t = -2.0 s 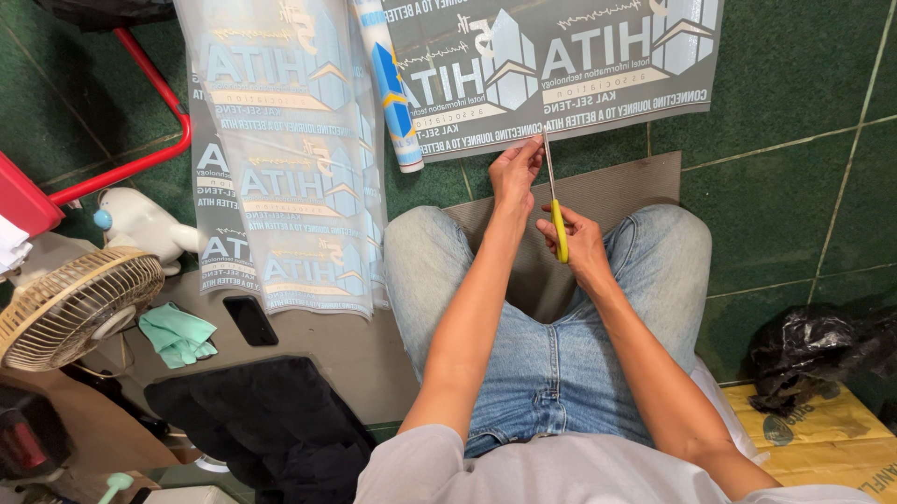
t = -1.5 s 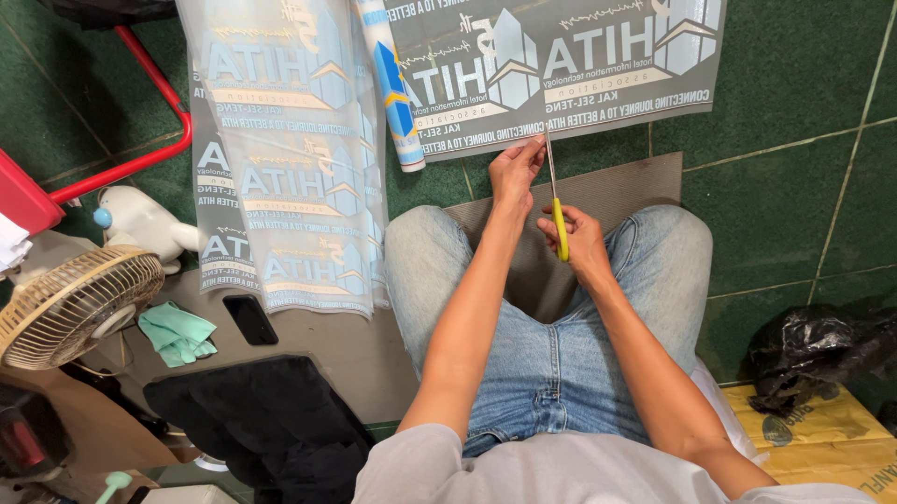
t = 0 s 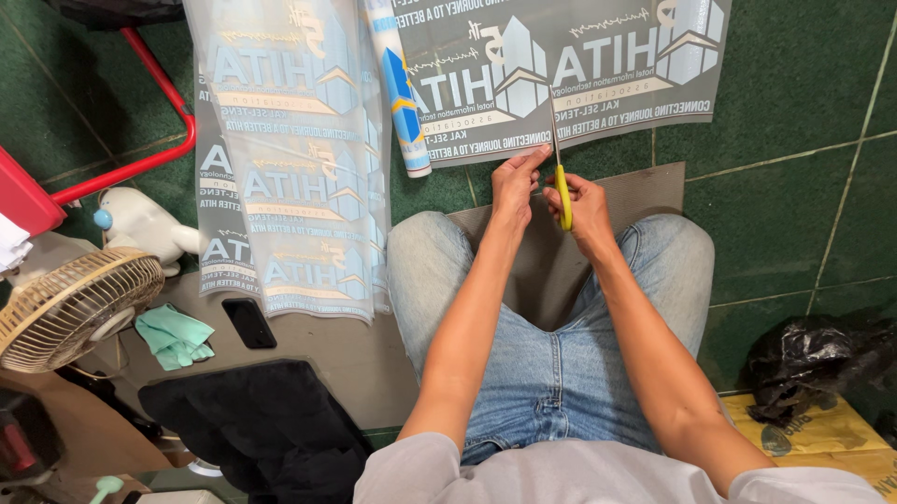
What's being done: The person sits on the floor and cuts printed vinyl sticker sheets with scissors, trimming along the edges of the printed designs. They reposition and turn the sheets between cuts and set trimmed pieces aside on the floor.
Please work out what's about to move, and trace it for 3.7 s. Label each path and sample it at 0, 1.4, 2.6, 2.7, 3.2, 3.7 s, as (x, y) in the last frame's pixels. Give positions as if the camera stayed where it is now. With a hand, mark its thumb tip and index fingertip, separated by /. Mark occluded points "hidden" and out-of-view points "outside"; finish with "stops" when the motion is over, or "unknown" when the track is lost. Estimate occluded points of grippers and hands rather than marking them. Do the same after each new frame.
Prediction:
yellow-handled scissors: (561, 175) (571, 116) (580, 72) (581, 66) (586, 46) (594, 30)
roll of printed vinyl sticker film: (398, 84) (412, 83) (422, 83) stops
left hand: (551, 141)/(550, 144) (556, 149)/(557, 154) (562, 159)/(566, 159) (563, 160)/(566, 161) (566, 165)/(570, 167) (569, 170)/(573, 171)
right hand: (537, 181)/(537, 172) (549, 124)/(547, 119) (559, 84)/(557, 77) (559, 77)/(557, 71) (560, 47)/(557, 38) (570, 31)/(565, 22)

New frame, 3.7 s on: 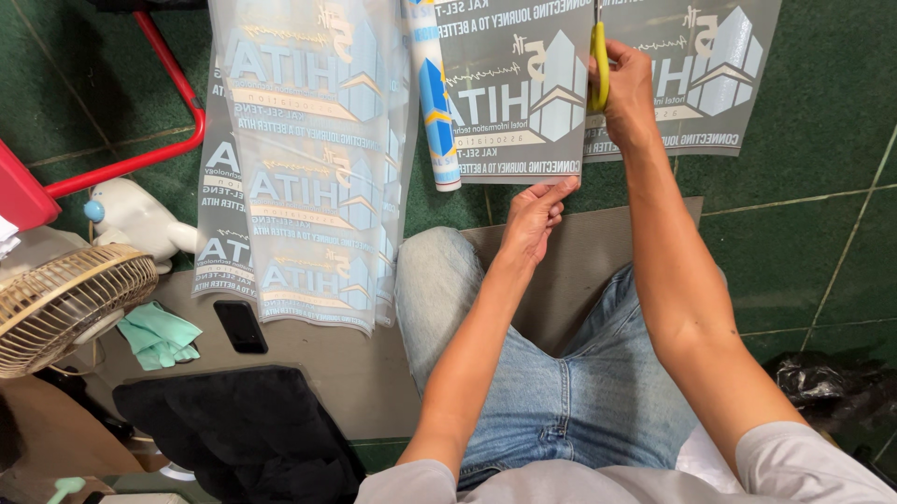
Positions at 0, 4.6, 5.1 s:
roll of printed vinyl sticker film: (433, 92) (420, 68) (403, 36)
left hand: (571, 183)/(575, 184) (575, 211)/(578, 216) (584, 225)/(584, 224)

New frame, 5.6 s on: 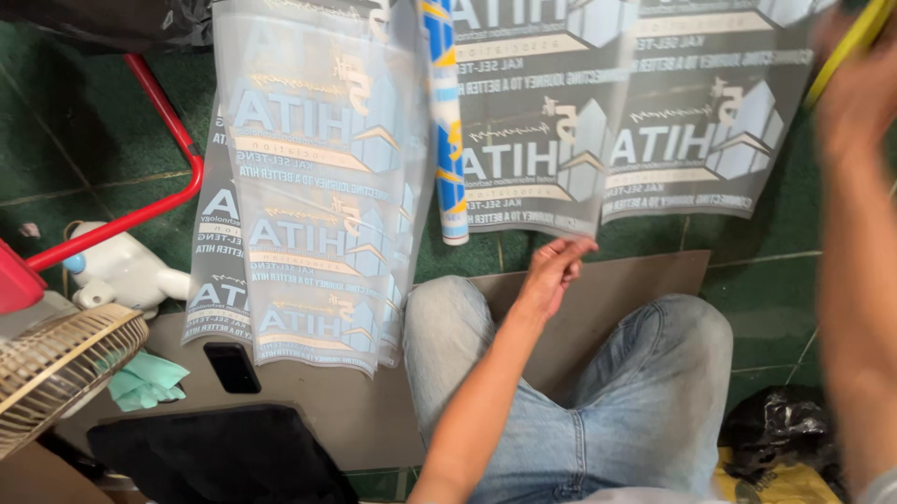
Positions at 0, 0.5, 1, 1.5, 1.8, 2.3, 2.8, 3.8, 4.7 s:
yellow-handled scissors: (849, 45) (838, 140) (793, 280) (701, 333) (701, 330) (698, 327) (682, 269) (722, 68) (839, 133)
roll of printed vinyl sticker film: (446, 112) (446, 65) (446, 65) (446, 65) (446, 65) (446, 65) (446, 65) (474, 103) (452, 148)
translucent HITA sticker strip: (704, 98) (780, 89) (872, 132) (426, 242) (324, 255) (316, 255) (326, 248) stops
translucent HITA sticker strip: hidden hidden hidden hidden hidden hidden hidden (591, 90) (686, 163)
left hand: (586, 240)/(594, 243) (641, 224)/(639, 219) (658, 209)/(644, 203) (210, 318)/(219, 289) (269, 395)/(273, 373) (283, 373)/(287, 356) (296, 363)/(286, 360) (467, 149)/(429, 107) (569, 211)/(570, 206)
right hand: (822, 21)/outside (785, 136)/(824, 114) (758, 277)/(771, 261) (669, 347)/(685, 327) (670, 345)/(688, 326) (668, 345)/(693, 324) (645, 273)/(658, 253) (663, 79)/(704, 38) (797, 110)/(855, 90)

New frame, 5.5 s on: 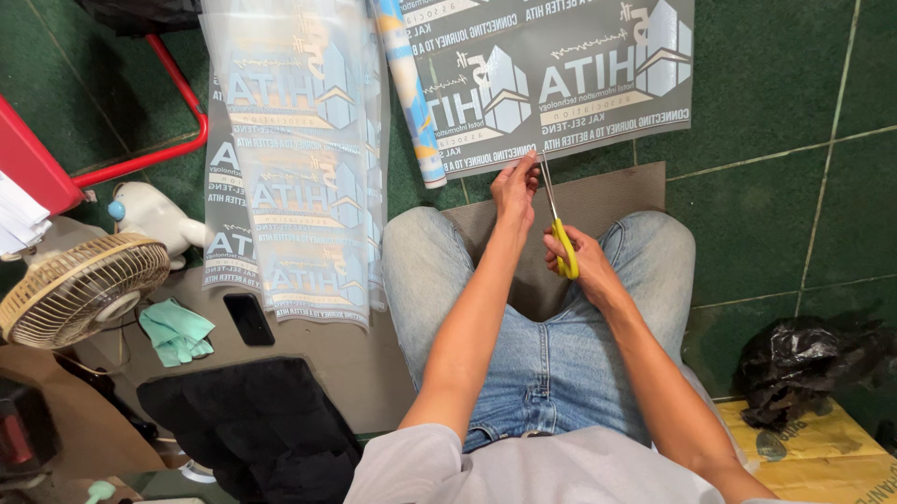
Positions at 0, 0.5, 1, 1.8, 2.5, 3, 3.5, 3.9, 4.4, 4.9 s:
yellow-handled scissors: (558, 224) (555, 223) (555, 222) (551, 202) (551, 176) (548, 148) (546, 122) (541, 93) (535, 55) (529, 24)
roll of printed vinyl sticker film: (409, 90) (410, 91) (409, 90) (408, 92) (409, 92) (408, 89) (407, 85) (404, 79) (401, 70) (404, 69)
left hand: (534, 144)/(534, 144) (535, 146)/(536, 145) (537, 148)/(537, 150) (540, 150)/(541, 152) (538, 154)/(544, 162) (535, 157)/(540, 167) (535, 163)/(540, 171) (535, 165)/(538, 175) (534, 168)/(539, 178) (533, 173)/(539, 183)
right hand: (543, 234)/(541, 231) (534, 234)/(538, 222) (532, 233)/(538, 222) (526, 211)/(533, 200) (526, 184)/(530, 175) (524, 155)/(526, 144) (522, 127)/(524, 115) (516, 100)/(518, 91) (511, 64)/(512, 52) (498, 24)/(502, 17)

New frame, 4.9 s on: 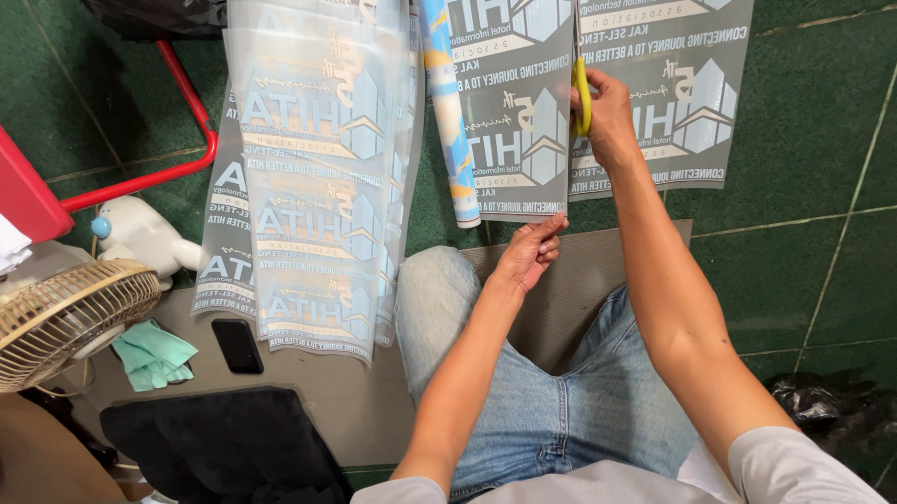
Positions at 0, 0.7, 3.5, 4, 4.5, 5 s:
yellow-handled scissors: (580, 70) (580, 38) outside (745, 152) (818, 189) (750, 234)
roll of printed vinyl sticker film: (450, 108) (449, 110) (446, 88) (445, 56) stops
translucent HITA sticker strip: (664, 90) (664, 90) (664, 90) (647, 59) (734, 68) (806, 88)
left hand: (559, 215)/(563, 224) (557, 224)/(561, 233) (578, 223)/(582, 229) (584, 213)/(581, 205) (643, 179)/(630, 172) (664, 167)/(667, 154)
right hand: (548, 68)/(550, 59) (546, 26)/(546, 17) (747, 0)/outside (708, 140)/(752, 121) (773, 181)/(815, 163) (715, 221)/(743, 209)

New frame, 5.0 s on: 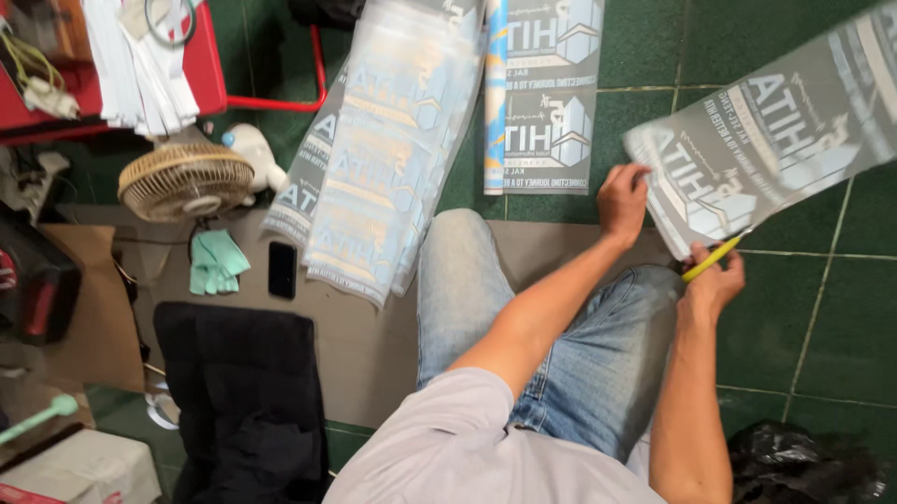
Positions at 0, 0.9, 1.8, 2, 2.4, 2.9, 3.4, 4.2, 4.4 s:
yellow-handled scissors: (726, 249) (647, 278) (660, 326) (704, 341) (874, 349) (666, 168) (631, 46) (674, 11) (735, 33)
roll of printed vinyl sticker film: (496, 87) (496, 87) (496, 87) (496, 87) (496, 87) (496, 87) (496, 87) (508, 43) (519, 62)
translucent HITA sticker strip: (778, 133) (388, 134) (381, 160) (382, 151) stops
left hand: (647, 164)/(651, 154) (316, 242)/(309, 233) (399, 248)/(392, 231) (469, 265)/(460, 240) (506, 274)/(488, 241) (496, 229)/(474, 204) (485, 207)/(461, 192) (535, 145)/(502, 109) (547, 160)/(506, 119)
right hand: (696, 233)/(723, 229) (618, 288)/(631, 275) (629, 334)/(641, 315) (667, 345)/(677, 330) (807, 360)/(815, 349) (637, 177)/(645, 173) (601, 59)/(627, 50) (635, 34)/(657, 12) (692, 39)/(723, 12)

